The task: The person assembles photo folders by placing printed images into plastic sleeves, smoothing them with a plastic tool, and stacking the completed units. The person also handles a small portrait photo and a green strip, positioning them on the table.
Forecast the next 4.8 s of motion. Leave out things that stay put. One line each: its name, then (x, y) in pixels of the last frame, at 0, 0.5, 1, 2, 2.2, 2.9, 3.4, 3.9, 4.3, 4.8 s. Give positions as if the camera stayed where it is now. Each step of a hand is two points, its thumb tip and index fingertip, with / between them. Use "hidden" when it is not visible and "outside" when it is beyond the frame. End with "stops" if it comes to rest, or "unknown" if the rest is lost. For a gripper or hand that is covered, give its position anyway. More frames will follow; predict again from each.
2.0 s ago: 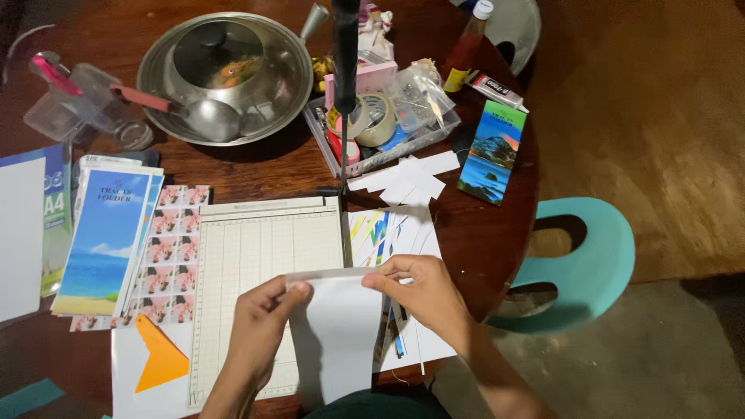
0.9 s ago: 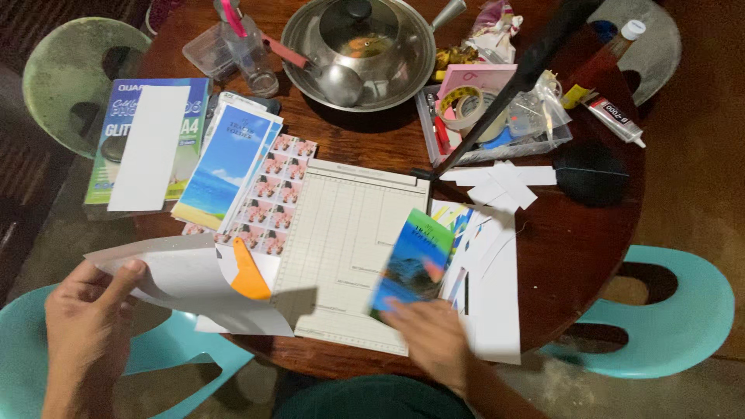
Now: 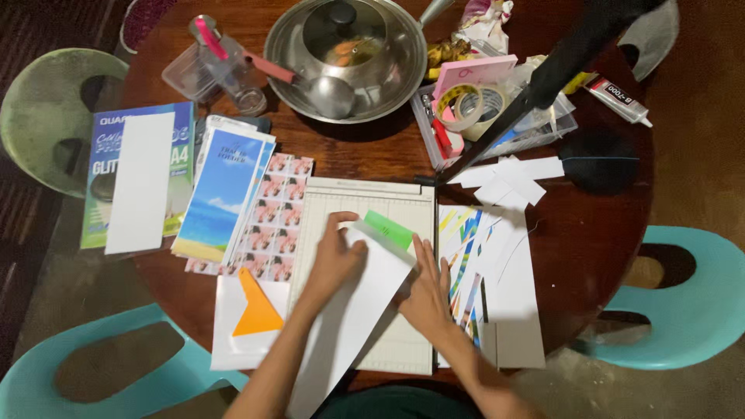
white laminating film sheet with grid backing: (347, 308) (360, 288) (366, 284) (361, 290) (361, 292) (360, 289) (360, 289) (363, 289) (359, 289) (345, 287)
left hand: (359, 244)/(350, 216) (373, 226)/(362, 208) (374, 222)/(363, 207) (375, 219)/(363, 205) (374, 219)/(363, 206) (372, 217)/(356, 202) (371, 215)/(356, 203) (370, 215)/(360, 204) (371, 217)/(365, 210) (408, 236)/(406, 223)
right hand: (398, 294)/(402, 252) (390, 286)/(430, 238) (392, 287)/(428, 237) (394, 287)/(417, 231) (394, 286)/(416, 229) stops

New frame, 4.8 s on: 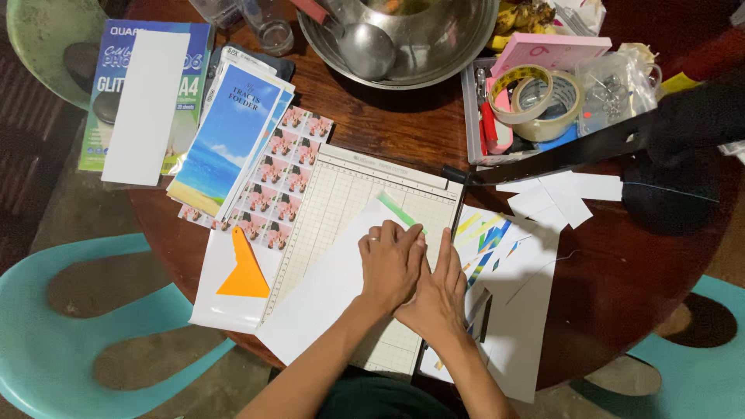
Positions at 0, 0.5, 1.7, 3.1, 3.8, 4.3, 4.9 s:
white laminating film sheet with grid backing: (334, 285) (325, 289) (316, 323) (356, 380) outside stops
green and blue printed landscape card: (398, 209) (398, 209) (388, 211) (435, 291) (444, 323) stops
orange plastic scraper: (243, 270) (243, 270) (241, 260) (403, 269) (402, 301) (404, 319) outside
small graduation portrait photo: hidden hidden hidden hidden (619, 309) (680, 291) (578, 277)
left hand: (416, 242)/(418, 225) (391, 223)/(392, 206) (268, 255)/(240, 234) (398, 255)/(381, 238) (396, 279)/(370, 248) (390, 289)/(367, 242) (432, 286)/(437, 261)
right hand: (385, 302)/(422, 233) (383, 303)/(424, 232) (373, 264)/(397, 212) (444, 313)/(444, 307) (506, 367)/(483, 303) (655, 336)/(626, 295) (571, 323)/(543, 294)

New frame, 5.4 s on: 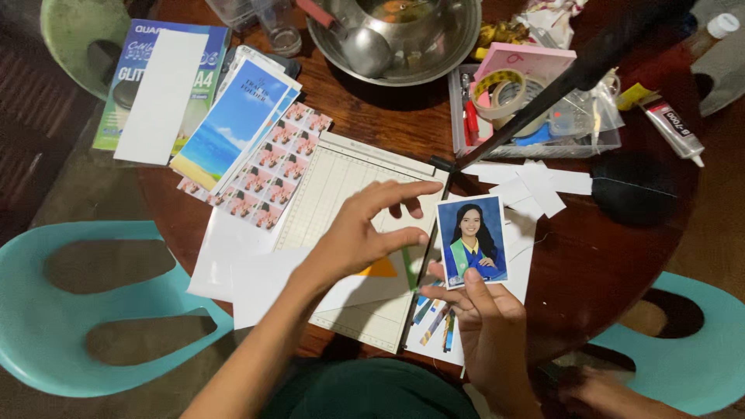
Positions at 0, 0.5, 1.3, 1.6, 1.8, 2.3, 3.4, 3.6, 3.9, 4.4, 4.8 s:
small graduation portrait photo: (473, 241) (463, 241) (461, 242) (451, 249) (447, 252) (443, 260) (453, 249) (450, 248) stops
left hand: (428, 242)/(437, 184) (429, 244)/(428, 200) (424, 238)/(419, 203) (411, 244)/(430, 200) (402, 244)/(430, 203) (389, 245)/(420, 218) (398, 236)/(394, 199) (406, 249)/(396, 209) (413, 249)/(402, 211) (411, 270)/(401, 238) (414, 266)/(404, 238)
right hand: (476, 273)/(445, 273) (468, 273)/(434, 279) (463, 273)/(429, 283) (456, 279)/(425, 289) (454, 284)/(422, 301) (453, 289)/(423, 315) (460, 279)/(426, 299) (458, 278)/(423, 298) (458, 278)/(423, 291) (460, 273)/(425, 281) (458, 275)/(430, 280)

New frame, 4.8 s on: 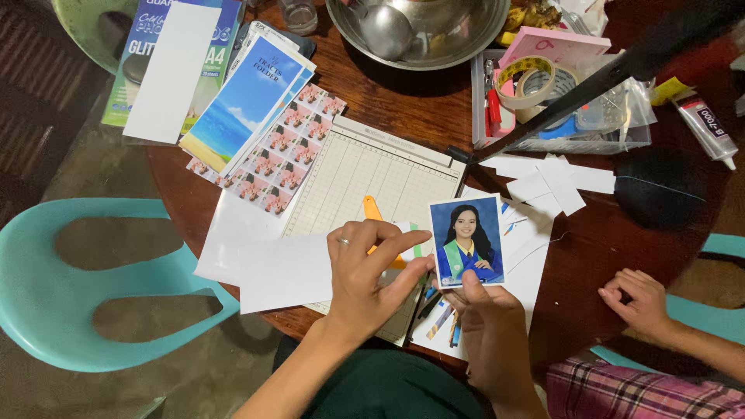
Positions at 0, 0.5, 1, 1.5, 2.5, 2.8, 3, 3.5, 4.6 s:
white laminating film sheet with grid backing: (305, 270) (305, 270) (305, 270) (305, 270) (305, 270) (305, 270) (318, 264) (326, 266) (349, 267)
green and blue printed landscape card: (416, 239) (416, 239) (416, 239) (416, 239) (416, 239) (416, 239) (406, 250) (409, 255) (425, 250)
orange plastic scraper: (374, 219) (374, 219) (374, 219) (374, 219) (375, 222) (372, 208) (362, 201) (365, 205) (330, 234)
small graduation portrait photo: (467, 242) (466, 241) (478, 242) (459, 249) (640, 296) hidden hidden hidden hidden
left hand: (431, 264)/(423, 235) (431, 260)/(424, 233) (439, 283)/(431, 261) (424, 278)/(420, 280) (380, 237)/(361, 212) (374, 218)/(357, 189) (367, 212)/(350, 184) (376, 223)/(353, 197) (337, 243)/(315, 225)
right hand: (475, 275)/(445, 278) (476, 275)/(446, 280) (483, 270)/(443, 259) (475, 273)/(460, 260) (625, 321)/(608, 301) (464, 286)/(475, 275) (418, 280)/(439, 270) (423, 285)/(427, 276) (421, 281)/(426, 288)

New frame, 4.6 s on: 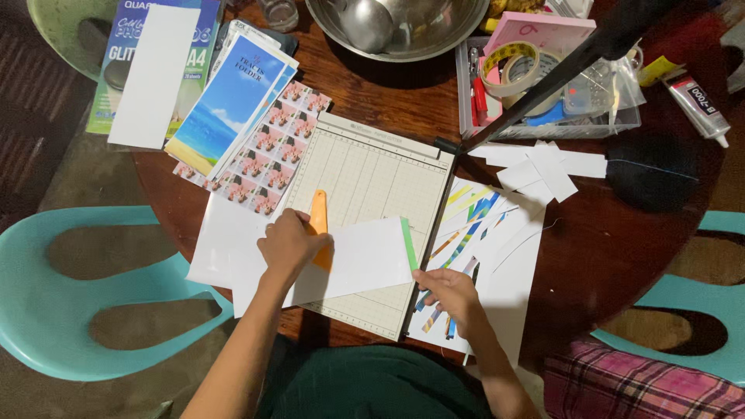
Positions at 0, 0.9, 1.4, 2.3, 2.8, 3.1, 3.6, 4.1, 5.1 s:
white laminating film sheet with grid backing: (328, 265) (319, 272) (319, 272) (314, 271) (343, 307) (346, 313) (367, 322) (534, 272) (382, 255)
green and blue printed landscape card: (409, 244) (408, 235) (416, 245) (413, 237) (441, 292) (448, 308) (482, 306) (610, 363) (529, 282)
orange plastic scraper: (320, 233) (394, 282) (390, 254) (391, 243) (237, 266) (213, 266) (235, 235) stops
left hand: (330, 240)/(308, 224) (388, 276)/(403, 255) (391, 281)/(400, 249) (398, 253)/(394, 246) (241, 256)/(248, 262) (221, 262)/(210, 267) (237, 233)/(223, 222) (207, 247)/(199, 229) (243, 238)/(267, 236)
right hand: (416, 275)/(422, 281) (422, 273)/(422, 277) (425, 274)/(423, 280) (427, 275)/(422, 289) (450, 320)/(454, 337) (447, 328)/(464, 349) (511, 343)/(496, 340) (619, 367)/(614, 355) (519, 316)/(509, 308)

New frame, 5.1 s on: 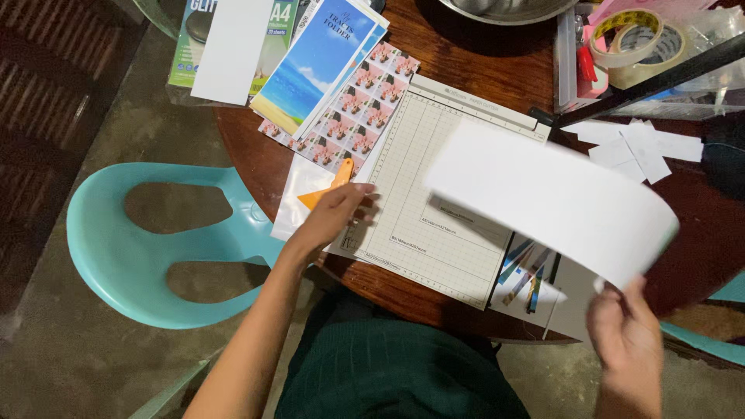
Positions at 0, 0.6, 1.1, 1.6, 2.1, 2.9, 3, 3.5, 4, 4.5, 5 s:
white laminating film sheet with grid backing: (556, 200) (435, 187) (461, 177) (675, 190) (508, 198) (434, 200) (438, 197) (414, 184) (389, 183) (380, 182) (404, 187)
green and blue printed landscape card: (666, 242) (530, 194) (446, 214) (431, 191) (415, 199) (516, 206) (516, 204) (495, 203) (467, 193) (453, 190) (443, 191)
left hand: (361, 186)/(375, 187) (347, 195)/(339, 172) (420, 170)/(418, 143) (511, 187)/(491, 195) (502, 209)/(490, 207) (503, 201)/(493, 192) (502, 200)/(491, 191) (457, 194)/(449, 183) (420, 191)/(415, 178) (382, 189)/(380, 175) (334, 187)/(330, 192)
right hand: (630, 279)/(617, 272) (478, 236)/(543, 206) (428, 248)/(483, 185) (694, 237)/(667, 228) (545, 234)/(541, 224) (520, 209)/(521, 205) (519, 209)/(521, 204) (511, 201)/(511, 201) (465, 197)/(479, 190) (435, 199)/(475, 191) (406, 193)/(449, 179)

